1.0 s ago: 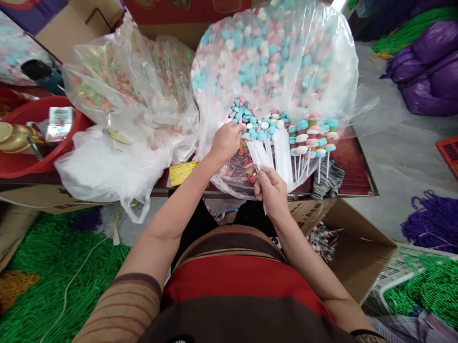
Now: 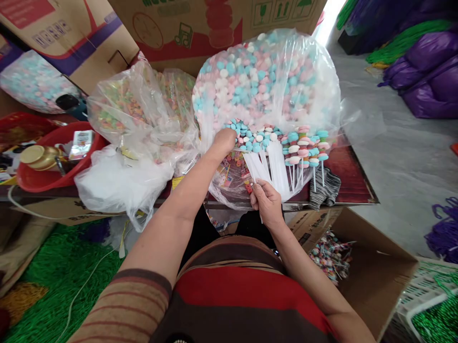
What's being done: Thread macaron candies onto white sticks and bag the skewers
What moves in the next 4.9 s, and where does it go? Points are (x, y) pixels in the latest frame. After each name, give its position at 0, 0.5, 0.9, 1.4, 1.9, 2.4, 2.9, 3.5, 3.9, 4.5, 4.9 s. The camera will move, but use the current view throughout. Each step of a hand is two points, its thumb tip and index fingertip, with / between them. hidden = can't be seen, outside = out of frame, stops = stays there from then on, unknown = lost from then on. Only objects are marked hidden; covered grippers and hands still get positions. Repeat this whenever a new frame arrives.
white skewer stick: (258, 199) (267, 179) (259, 170) (253, 182) (245, 192) (249, 193) (250, 194) (249, 193) (257, 189) (258, 188) (247, 190)
blue and white macaron candy: hidden (239, 165) (242, 168) (233, 169) (232, 171) (234, 174) (240, 178) (238, 176) (254, 182) (256, 183) (245, 186)
white macaron candy half: hidden hidden (236, 174) (232, 189) stops
left hand: (231, 142)/(235, 139) (244, 170)/(240, 165) (237, 172)/(233, 167) (240, 170)/(232, 168) (238, 171)/(232, 170) (239, 176)/(235, 173) (243, 182)/(241, 176) (241, 179)/(244, 173) (234, 163)/(234, 163) (232, 161)/(229, 162) (233, 162)/(234, 161)
right hand: (253, 183)/(248, 181) (254, 168)/(253, 164) (241, 167)/(244, 169) (244, 170)/(237, 172) (242, 194)/(234, 191) (246, 193)/(238, 194) (246, 194)/(241, 203) (245, 195)/(245, 204) (253, 187)/(252, 196) (256, 187)/(252, 194) (244, 193)/(241, 200)

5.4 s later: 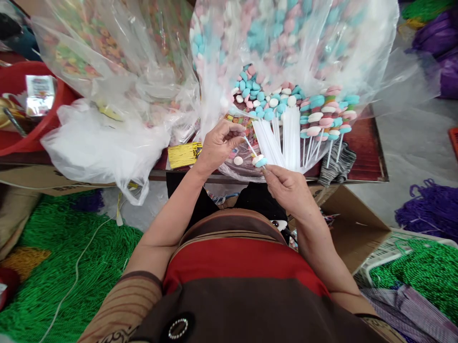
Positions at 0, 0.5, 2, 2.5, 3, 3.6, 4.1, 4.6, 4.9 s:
white skewer stick: (261, 165) (264, 164) (285, 156) (287, 156) (282, 155) (284, 158) (292, 140) (279, 138) (275, 140)
blue and white macaron candy: (259, 161) (262, 161) (285, 154) (287, 153) (281, 154) (284, 156) (291, 138) (279, 135) (275, 137)
white macaron candy half: (238, 161) (238, 161) (238, 161) (238, 161) (239, 159) hidden hidden (254, 144) (258, 145)
purple gummy ring: (241, 134) (243, 136) (287, 145) (289, 144) (282, 144) (283, 147) (292, 128) (280, 126) (275, 128)
pink macaron candy half: hidden hidden hidden hidden hidden hidden (261, 124) (263, 147) (259, 149)
left hand: (247, 136)/(245, 131) (248, 138)/(245, 131) (247, 128)/(249, 121) (242, 133)/(242, 130) (237, 160)/(237, 161) (247, 105)/(250, 107) (259, 125)/(262, 123) (257, 143)/(255, 137) (260, 146)/(261, 144)
right hand: (263, 170)/(259, 181) (265, 170)/(260, 180) (285, 156)/(274, 165) (285, 155)/(275, 163) (280, 155)/(271, 165) (282, 157)/(271, 167) (285, 140)/(278, 153) (264, 147)/(268, 151) (259, 148)/(265, 152)

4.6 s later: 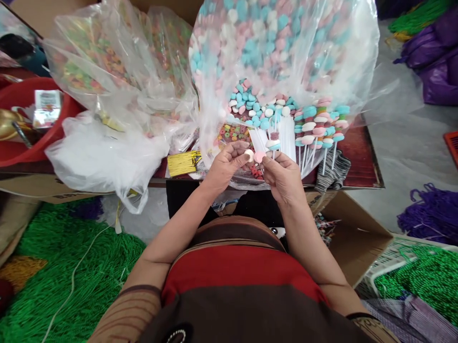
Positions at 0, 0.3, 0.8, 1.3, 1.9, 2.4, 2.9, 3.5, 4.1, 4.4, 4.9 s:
white skewer stick: (273, 148) (270, 150) (262, 175) (259, 178) (257, 177) (269, 167) (285, 164) stops
blue and white macaron candy: (273, 145) (270, 147) (262, 174) (258, 177) (257, 176) (269, 166) (286, 166) stops
white macaron candy half: (249, 154) (252, 156) (240, 148) (238, 146) (242, 149) (266, 150) (294, 145) (295, 141) (292, 143) (287, 145) (288, 146)
purple gummy ring: (274, 136) (269, 139) (259, 167) (254, 170) (254, 170) (266, 160) (285, 160) stops
pink macaron candy half: (259, 156) (255, 158) (242, 150) (240, 148) (244, 151) (264, 155) (284, 154) stops
left hand: (253, 153)/(251, 147) (255, 155)/(257, 153) (245, 146)/(243, 143) (241, 144)/(239, 138) (246, 152)/(247, 144) (255, 140)/(258, 133) (246, 123)/(246, 123) unknown
right hand: (260, 156)/(264, 160) (254, 157)/(261, 161) (264, 180)/(254, 186) (259, 184)/(250, 192) (257, 183)/(247, 190) (266, 170)/(260, 180) (283, 170)/(276, 181) (282, 167)/(275, 179) (281, 169)/(273, 179) (279, 169)/(271, 174) (280, 169)/(272, 174)

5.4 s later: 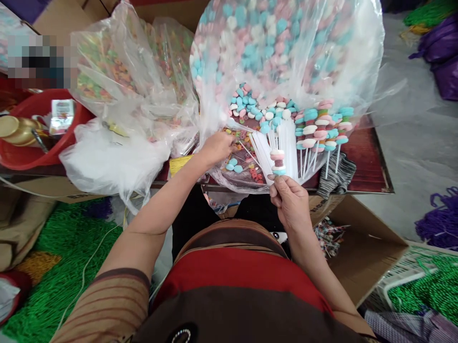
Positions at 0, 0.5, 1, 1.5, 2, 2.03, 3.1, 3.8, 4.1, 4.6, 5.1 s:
white skewer stick: (279, 168) (277, 168) (261, 171) (256, 171) (257, 175) (257, 175) (257, 173) (259, 174) (258, 174) (259, 173) (267, 170)
blue and white macaron candy: (279, 171) (278, 171) (262, 174) (257, 173) (259, 178) (259, 178) (259, 175) (261, 176) (260, 176) (259, 174) (267, 170)
white macaron candy half: (278, 152) (275, 153) (255, 158) (248, 161) (248, 165) (248, 165) (249, 161) (250, 164) (252, 161) (253, 162) (262, 157)
purple gummy ring: (278, 163) (277, 163) (259, 167) (253, 167) (254, 172) (254, 172) (254, 170) (256, 172) (256, 170) (257, 169) (265, 165)
pink macaron candy half: (278, 156) (275, 157) (256, 162) (250, 163) (250, 168) (250, 168) (251, 164) (252, 167) (253, 164) (254, 165) (264, 160)
orange gummy ring: hidden hidden (238, 143) (240, 145) (239, 152) (239, 152) (245, 156) (247, 160) (249, 155) (251, 157) (261, 151)
left hand: (234, 147)/(233, 146) (232, 143)/(233, 145) (234, 148)/(235, 145) (237, 150)/(237, 144) (234, 155)/(240, 153) (234, 156)/(241, 154) (244, 159)/(245, 153) (241, 156)/(247, 149) (245, 150)/(246, 140) (251, 147)/(258, 154) (241, 141)/(251, 146)
right hand: (275, 174)/(268, 178) (272, 176)/(266, 178) (261, 179)/(255, 186) (257, 179)/(260, 195) (260, 184)/(263, 197) (261, 184)/(263, 197) (259, 182)/(256, 191) (261, 183)/(258, 192) (256, 181)/(251, 186) (264, 177)/(262, 188) (264, 176)/(261, 180)

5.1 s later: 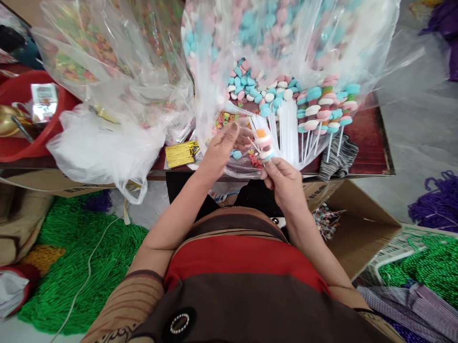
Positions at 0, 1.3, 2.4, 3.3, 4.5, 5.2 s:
white skewer stick: (267, 153) (247, 141) (262, 137) (252, 173) (246, 159) (248, 142)
blue and white macaron candy: (268, 154) (248, 143) (262, 140) (253, 175) (248, 161) (249, 144)
white macaron candy half: (263, 140) (241, 128) (261, 119) (242, 161) (237, 149) (243, 127)
purple gummy ring: (266, 149) (245, 136) (261, 131) (249, 169) (243, 155) (247, 137)
pink macaron candy half: (264, 144) (243, 131) (261, 124) (245, 164) (239, 152) (244, 131)
orange gummy ring: (261, 133) (238, 122) (260, 111) (238, 156) (233, 145) (241, 120)
blue macaron candy half: hidden (231, 147) (236, 146) (231, 142) (223, 143) (238, 145)
blue macaron candy half: (237, 154) (229, 152) hidden hidden (245, 170) (240, 148)
left hand: (240, 122)/(251, 129) (231, 153)/(229, 151) (244, 146)/(243, 137) (230, 126)/(233, 137) (222, 142)/(223, 133) (246, 144)/(246, 135)
right hand: (264, 160)/(261, 165) (246, 150)/(246, 156) (256, 145)/(251, 154) (254, 180)/(249, 187) (244, 171)/(247, 175) (244, 154)/(244, 158)

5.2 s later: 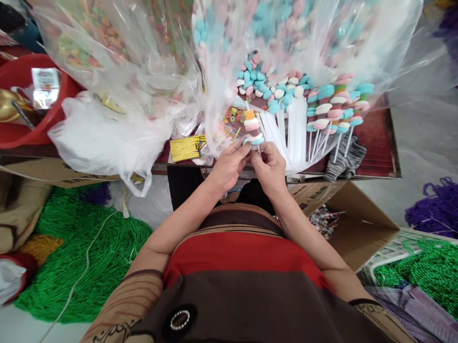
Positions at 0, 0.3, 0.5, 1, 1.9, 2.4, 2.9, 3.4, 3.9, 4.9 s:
white skewer stick: (256, 138) (264, 132) (268, 141) (260, 163) (255, 156) (248, 162) (333, 114) (303, 118) stops
blue and white macaron candy: (257, 140) (264, 134) (268, 143) (262, 165) (256, 158) (249, 164) (333, 112) (303, 118) stops
white macaron candy half: (251, 122) (262, 114) (265, 121) (252, 150) (248, 144) (244, 149) (332, 97) (304, 103) stops
purple gummy ring: (255, 132) (263, 125) (267, 134) (258, 158) (252, 152) (246, 158) (267, 142) (286, 127) (305, 113) (305, 113)
pink macaron candy half: (253, 127) (263, 118) (265, 127) (254, 154) (249, 147) (245, 152) (331, 102) (303, 108) stops
orange gummy ring: (249, 115) (262, 105) (263, 114) (250, 144) (246, 137) (242, 144) (265, 128) (285, 113) (305, 98) (305, 98)
blue macaron candy half: (245, 141) (245, 141) (240, 139) (244, 134) (243, 129) (241, 136) (332, 88) (303, 93) stops
blue macaron candy half: (248, 144) (247, 144) (243, 141) (245, 137) (245, 132) (241, 139) (332, 91) (304, 96) stops
left hand: (255, 140)/(255, 131) (252, 140)/(250, 135) (246, 137)/(245, 133) (245, 128)/(247, 121) (242, 127)/(240, 113) (241, 128)/(243, 132) (235, 143)/(235, 135) (232, 146)/(235, 138) (235, 148)/(237, 140) (241, 155)/(243, 140)
right hand: (251, 150)/(251, 154) (258, 143)/(253, 145) (266, 153)/(256, 154) (264, 174)/(255, 178) (255, 166)/(251, 169) (251, 164)/(247, 176) (327, 125)/(318, 123) (299, 132)/(301, 132) (361, 132)/(354, 124) (341, 148)/(346, 137)

